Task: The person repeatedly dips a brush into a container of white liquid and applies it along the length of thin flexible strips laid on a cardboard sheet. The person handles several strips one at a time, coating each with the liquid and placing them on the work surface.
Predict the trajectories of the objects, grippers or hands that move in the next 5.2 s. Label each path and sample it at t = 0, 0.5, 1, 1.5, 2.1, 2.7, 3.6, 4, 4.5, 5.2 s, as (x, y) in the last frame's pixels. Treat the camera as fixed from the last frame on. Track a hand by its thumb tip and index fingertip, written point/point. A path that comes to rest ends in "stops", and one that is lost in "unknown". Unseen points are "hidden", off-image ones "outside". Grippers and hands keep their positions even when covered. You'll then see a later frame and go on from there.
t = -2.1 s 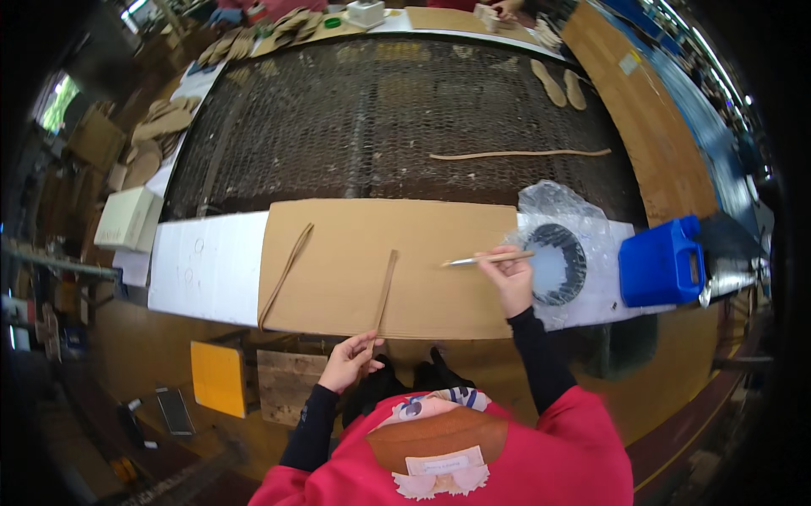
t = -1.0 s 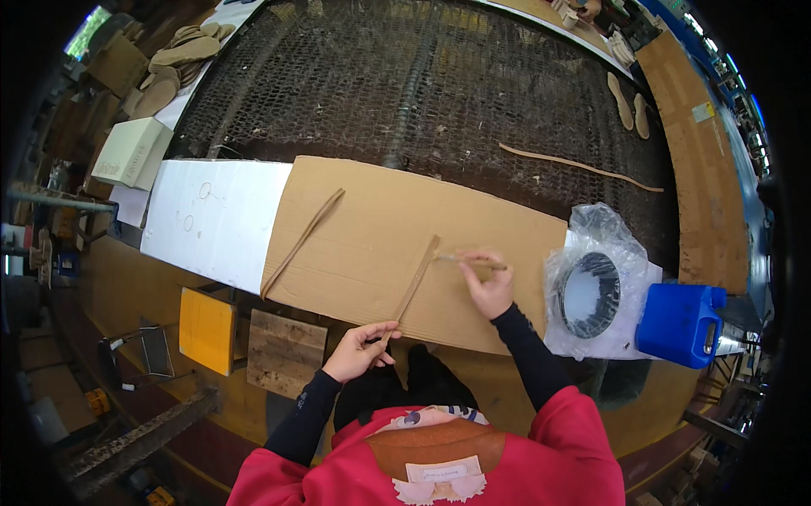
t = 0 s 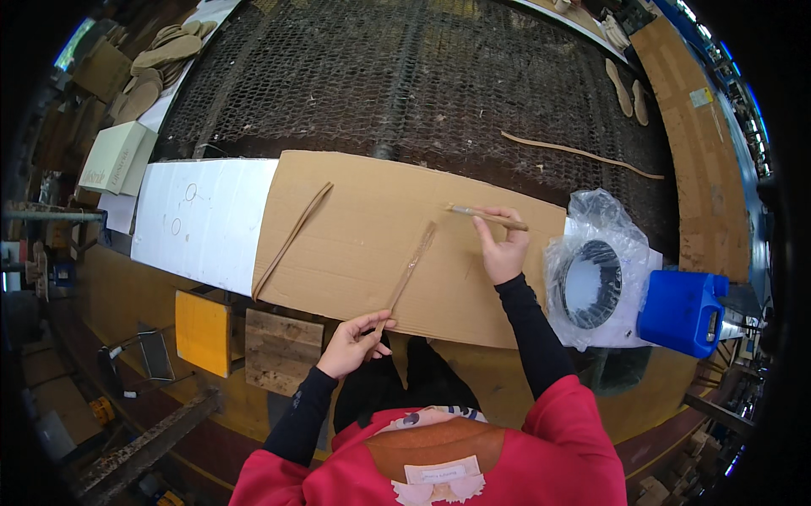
small wooden-handled brush: (488, 216) (451, 256) (444, 258) (429, 297) (500, 278) (598, 293) (450, 246) (447, 230) (449, 232) (419, 284)
long thin tan strip: (408, 276) (405, 269) (405, 269) (405, 269) (405, 264) (397, 244) (401, 260) stops
left hand: (378, 335)/(387, 314) (383, 328)/(391, 307) (383, 326)/(391, 305) (381, 325)/(391, 310) (377, 322)/(381, 309) (371, 328)/(375, 303) (382, 341)/(390, 314) stops
right hand: (477, 223)/(485, 218) (446, 259)/(449, 251) (441, 259)/(441, 253) (426, 297)/(424, 291) (499, 294)/(508, 286) (591, 293)/(609, 284) (444, 253)/(452, 244) (441, 237)/(447, 227) (436, 246)/(441, 237) (416, 280)/(417, 273)

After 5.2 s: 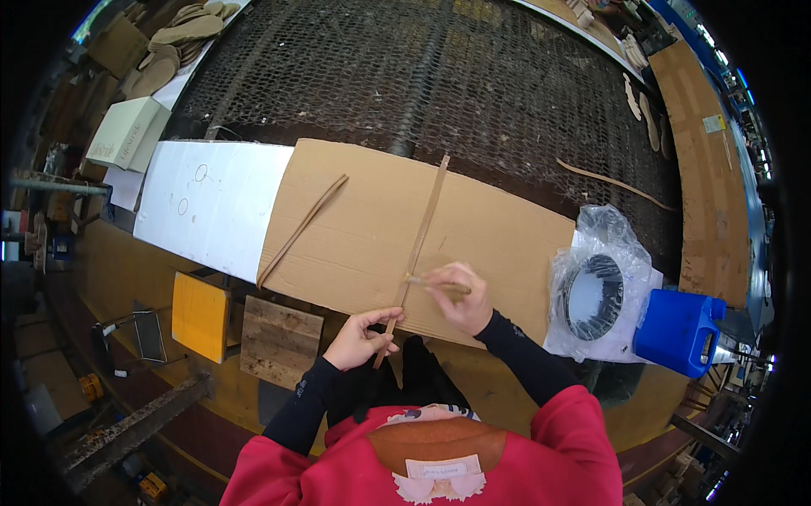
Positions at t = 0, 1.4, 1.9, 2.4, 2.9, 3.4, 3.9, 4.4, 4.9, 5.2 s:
small wooden-handled brush: (438, 285) (441, 280) (611, 306) (597, 308) (593, 307) (519, 240) (467, 214) (451, 250) (476, 209) (449, 220)
long thin tan strip: (414, 259) (412, 260) (419, 235) (413, 220) (412, 223) (415, 233) stops
left hand: (387, 337)/(398, 310) (387, 332)/(396, 316) (389, 320)/(402, 292) (389, 305)/(395, 286) (385, 313)/(390, 292) (389, 320)/(394, 297) (384, 324)/(393, 303) (380, 325)/(389, 303) (377, 324)/(388, 302) unknown
right hand: (436, 280)/(438, 273) (430, 293)/(432, 288) (602, 305)/(619, 306) (592, 308)/(611, 303) (592, 305)/(606, 298) (511, 247)/(526, 235) (461, 217)/(469, 209) (449, 247)/(454, 238) (464, 210)/(474, 200) (445, 220)/(448, 213)

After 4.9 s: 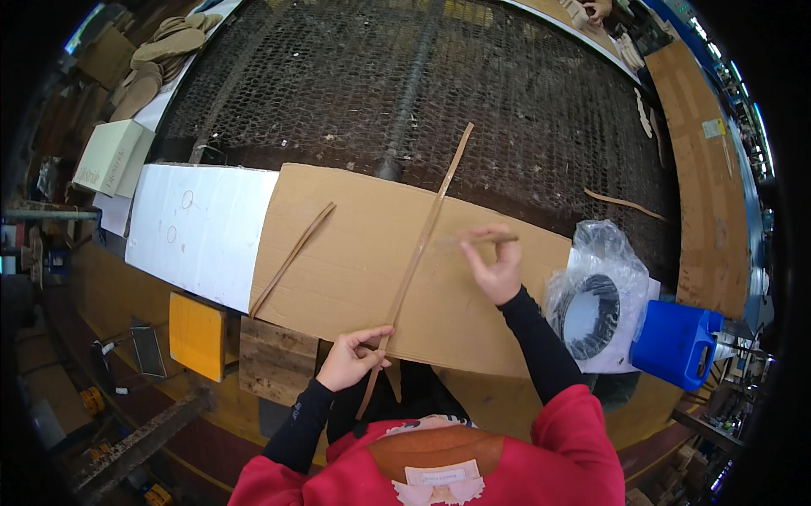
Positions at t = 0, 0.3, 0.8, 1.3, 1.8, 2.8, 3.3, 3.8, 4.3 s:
small wooden-handled brush: (479, 239) (451, 250) (435, 300) (450, 266) (435, 277) (599, 331) (587, 321) (524, 280) (450, 255)
long thin tan strip: (413, 263) (412, 264) (409, 266) (407, 266) (402, 269) (412, 236) (408, 230) (408, 242) (411, 250)
right hand: (466, 240)/(477, 229) (447, 251)/(450, 244) (433, 297)/(433, 289) (439, 274)/(441, 268) (427, 291)/(430, 286) (595, 332)/(613, 325) (583, 321)/(599, 314) (517, 288)/(532, 273) (444, 260)/(450, 250)

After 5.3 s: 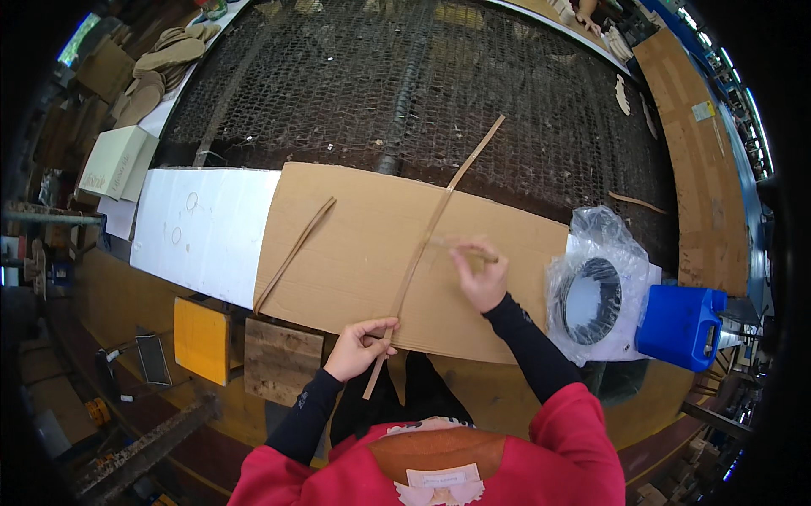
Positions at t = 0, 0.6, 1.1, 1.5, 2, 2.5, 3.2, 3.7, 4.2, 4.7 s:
small wooden-handled brush: (465, 249) (445, 274) (420, 312) (423, 314) (434, 286) (612, 313) (591, 307) (525, 266) (450, 268) (439, 295)
long thin tan strip: (422, 247) (420, 247) (419, 247) (419, 248) (419, 245) (440, 204) (449, 189) (443, 208) stops
left hand: (386, 342)/(395, 323) (384, 340)/(393, 321) (382, 339)/(391, 320) (381, 340)/(391, 321) (380, 338)/(387, 328) (391, 291)/(394, 283) (371, 327)/(381, 299) (378, 337)/(387, 318) (376, 330)/(385, 316) (375, 329)/(384, 315)
right hand: (455, 254)/(458, 248) (440, 282)/(441, 277) (423, 305)/(421, 301) (425, 304)/(426, 300) (425, 302)/(426, 298) (604, 314)/(621, 308) (587, 308)/(600, 301) (517, 274)/(530, 260) (446, 270)/(450, 262) (437, 290)/(440, 282)

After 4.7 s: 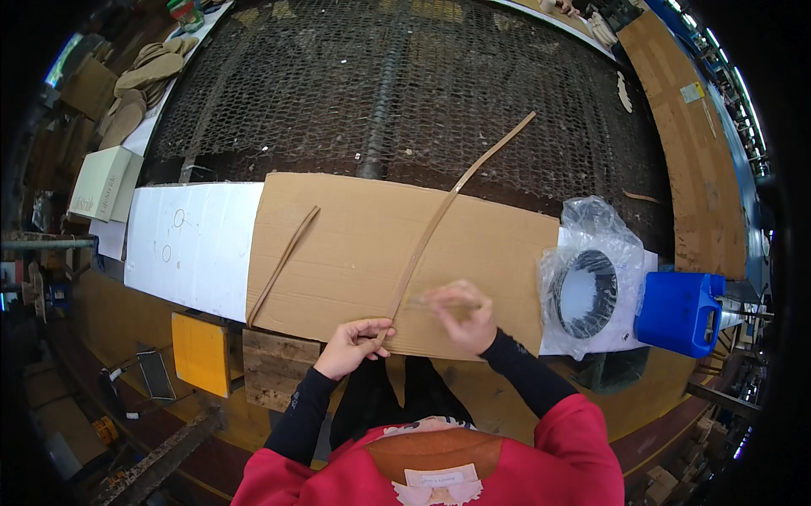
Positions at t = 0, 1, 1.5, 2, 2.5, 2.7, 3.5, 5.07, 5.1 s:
small wooden-handled brush: (445, 301) (444, 275) (416, 334) (607, 305) (590, 309) (587, 306) (473, 280) (460, 321) (463, 314)
long thin tan strip: (438, 215) (436, 216) (434, 214) (444, 187) (443, 186) (442, 185) (460, 199) stops
left hand: (382, 337)/(389, 322) (376, 338)/(385, 323) (374, 336)/(378, 328) (422, 319)/(418, 310) (408, 328)/(409, 323) (407, 329)/(407, 329) stops
right hand: (442, 296)/(445, 288) (435, 288)/(435, 280) (417, 327)/(415, 322) (599, 307)/(617, 301) (585, 310)/(601, 301) (585, 307)/(598, 298) (466, 284)/(470, 276) (449, 329)/(449, 324) (451, 326)/(452, 321)

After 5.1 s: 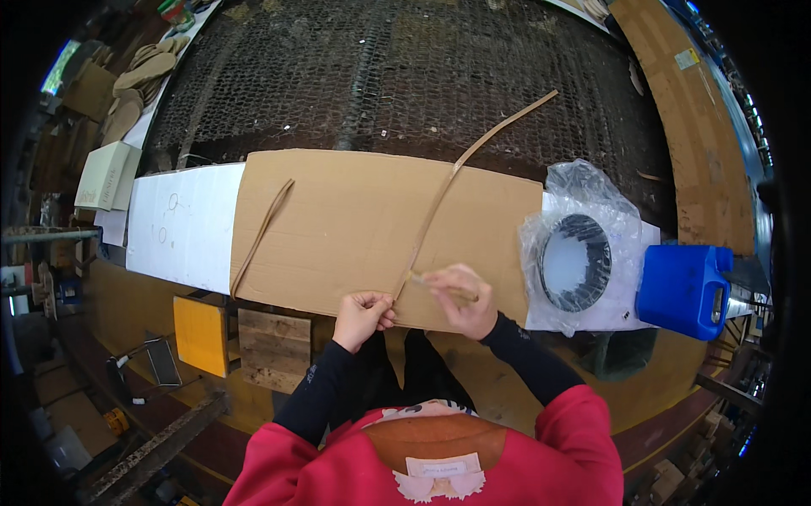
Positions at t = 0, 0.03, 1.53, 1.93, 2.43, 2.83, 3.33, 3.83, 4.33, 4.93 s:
small wooden-handled brush: (444, 287) (446, 280) (441, 293) (416, 315) (429, 333) (495, 328) (532, 363) (538, 357) (575, 340) (577, 268)
long thin tan strip: (450, 178) (450, 179) (456, 179) (459, 179) (461, 170) (454, 161) (438, 106) (446, 108) stops
long thin tan strip: (260, 235) (260, 235) (260, 235) (260, 235) (260, 235) (260, 235) (260, 235) (260, 235) (223, 229) (357, 295)
left hand: (390, 298)/(393, 302) (390, 298)/(393, 302) (383, 297)/(388, 302) (374, 294)/(386, 300) (378, 290)/(383, 298) (325, 194)/(330, 200) (299, 53)/(299, 58) (279, 179)/(268, 169) (227, 220)/(238, 222) (337, 314)/(349, 310)
right hand: (433, 296)/(432, 291) (435, 293)/(434, 287) (431, 299)/(433, 295) (411, 317)/(413, 313) (424, 338)/(426, 332) (486, 335)/(499, 326) (522, 365)/(543, 364) (530, 359)/(549, 356) (567, 340)/(585, 337) (572, 270)/(592, 258)

